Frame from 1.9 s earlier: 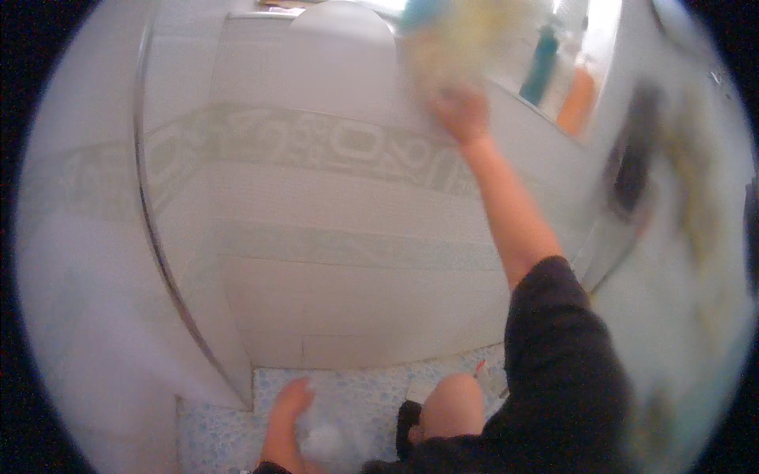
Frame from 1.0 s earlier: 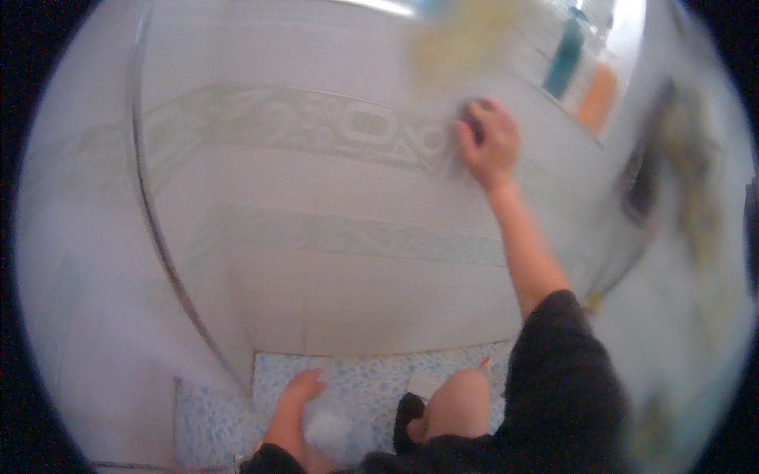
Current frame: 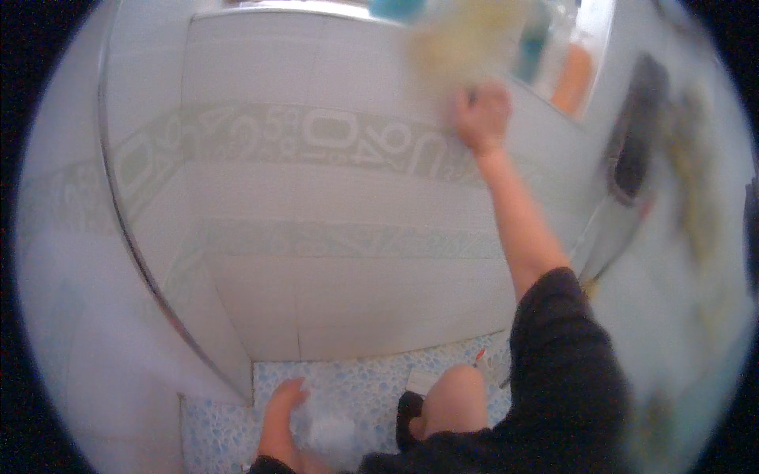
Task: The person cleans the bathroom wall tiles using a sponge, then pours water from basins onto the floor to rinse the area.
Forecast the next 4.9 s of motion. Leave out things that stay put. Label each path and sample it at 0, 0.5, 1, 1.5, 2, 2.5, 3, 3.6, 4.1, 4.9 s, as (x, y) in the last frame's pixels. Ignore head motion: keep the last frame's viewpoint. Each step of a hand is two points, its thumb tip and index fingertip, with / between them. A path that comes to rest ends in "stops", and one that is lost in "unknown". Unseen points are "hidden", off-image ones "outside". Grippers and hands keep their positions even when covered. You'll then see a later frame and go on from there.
dark scrubbing sponge: (471, 98) (257, 64) (276, 86) (299, 114) (517, 186) (279, 127) (478, 189) (328, 80) (435, 141) (528, 172)
right hand: (450, 90)/(465, 75) (256, 75)/(269, 55) (484, 107)/(501, 101) (306, 124)/(321, 107) (519, 141)/(530, 143) (281, 139)/(293, 114) (465, 145)/(477, 132) (321, 91)/(330, 71) (449, 89)/(463, 82) (535, 125)/(544, 122)

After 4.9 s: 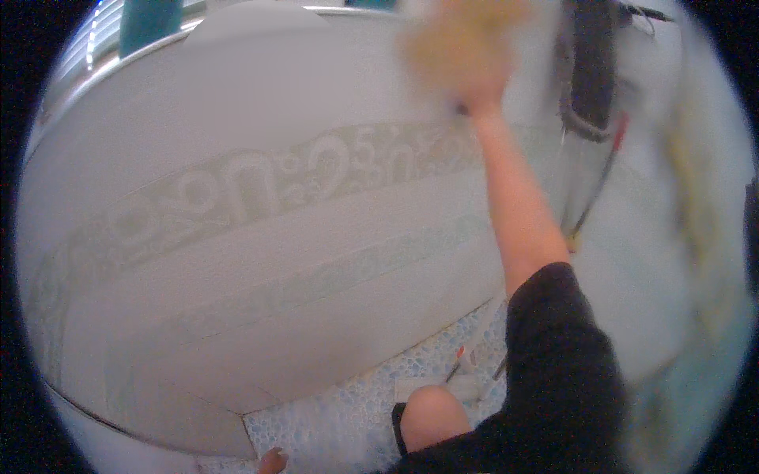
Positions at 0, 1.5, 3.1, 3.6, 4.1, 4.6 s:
dark scrubbing sponge: (465, 104) (411, 70) hidden hidden hidden hidden
left hand: (286, 454)/(278, 447) (280, 452)/(274, 447) outside outside outside outside/(230, 472)
right hand: (456, 43)/(467, 36) (397, 69)/(410, 54) unknown

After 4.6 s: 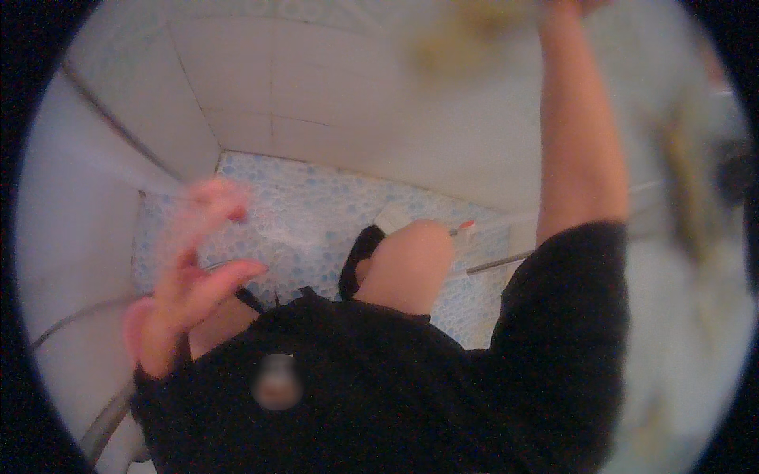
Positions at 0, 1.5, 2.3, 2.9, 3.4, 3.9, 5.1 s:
dark scrubbing sponge: hidden hidden outside outside hidden (698, 200) (678, 195)
left hand: (262, 280)/(242, 204) outside outside unknown

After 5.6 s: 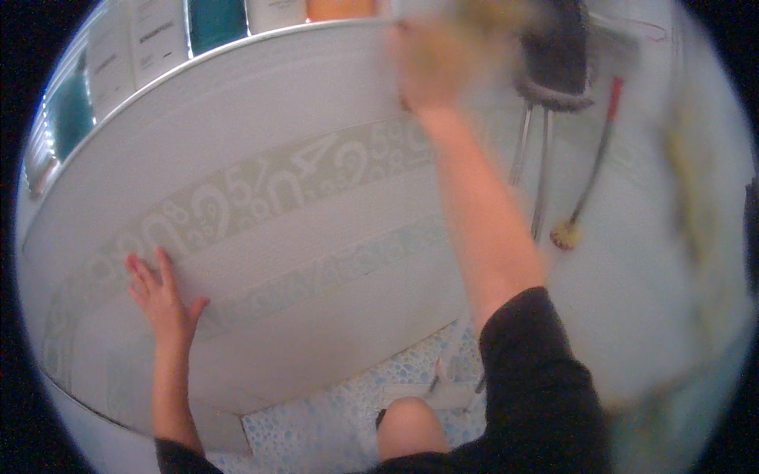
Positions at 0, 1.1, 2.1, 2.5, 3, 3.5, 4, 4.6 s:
dark scrubbing sponge: (408, 95) (367, 74) (361, 99) (359, 109) (369, 120) (377, 146) (244, 154) (200, 155)
right hand: (377, 46)/(387, 35) (354, 69)/(365, 55) (319, 37)/(332, 29) (336, 76)/(344, 65) (350, 97)/(361, 85) (366, 136)/(374, 123) (241, 157)/(243, 146) (201, 159)/(204, 147)

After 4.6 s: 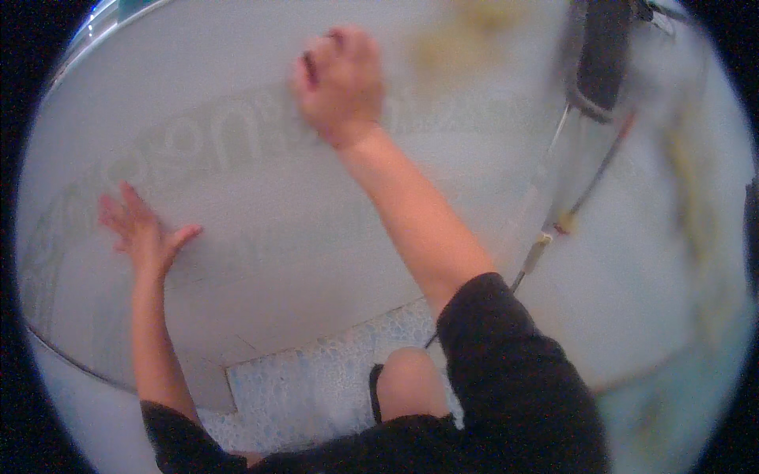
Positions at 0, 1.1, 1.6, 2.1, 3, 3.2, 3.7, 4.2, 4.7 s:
dark scrubbing sponge: (315, 64) (363, 84) (454, 121) (387, 84) (488, 77) outside (509, 102) (299, 53) (324, 109)
left hand: (191, 229)/(125, 185) (184, 255)/(131, 196) (181, 256)/(127, 200) (163, 272)/(106, 222) (162, 285)/(101, 236) (163, 285)/(102, 236) (166, 286)/(106, 240) (173, 288)/(114, 240) (210, 269)/(154, 218)
right hand: (312, 70)/(328, 57) (351, 81)/(364, 81) (437, 70)/(448, 68) (356, 32)/(373, 23) outside/(504, 6) outside (523, 42)/(531, 43) (295, 49)/(310, 38) (307, 103)/(328, 91)

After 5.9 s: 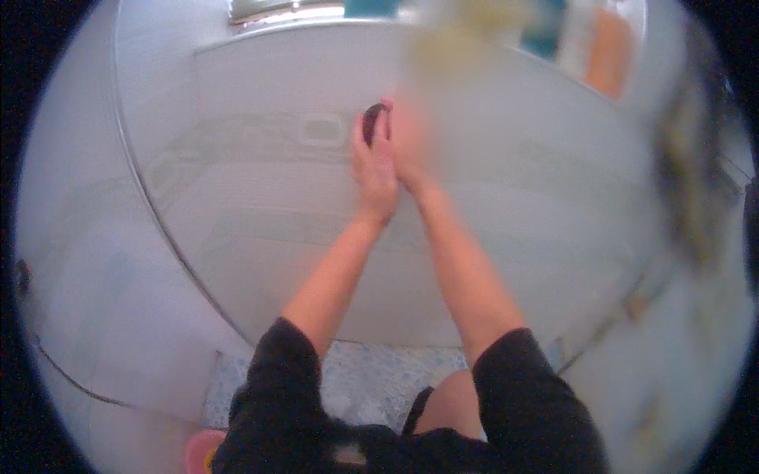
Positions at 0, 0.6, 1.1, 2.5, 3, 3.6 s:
dark scrubbing sponge: (376, 122) (215, 61) (356, 46) hidden (217, 84) (220, 90)
left hand: (395, 142)/(383, 115) (248, 60)/(234, 48) (399, 68)/(384, 47) (343, 97)/(333, 78) (228, 73)/(214, 66) (241, 94)/(222, 80)
right hand: (387, 118)/(391, 105) (498, 197)/(512, 175) (502, 197)/(514, 176) (502, 189)/(511, 168) (505, 190)/(515, 168) (498, 192)/(507, 172)

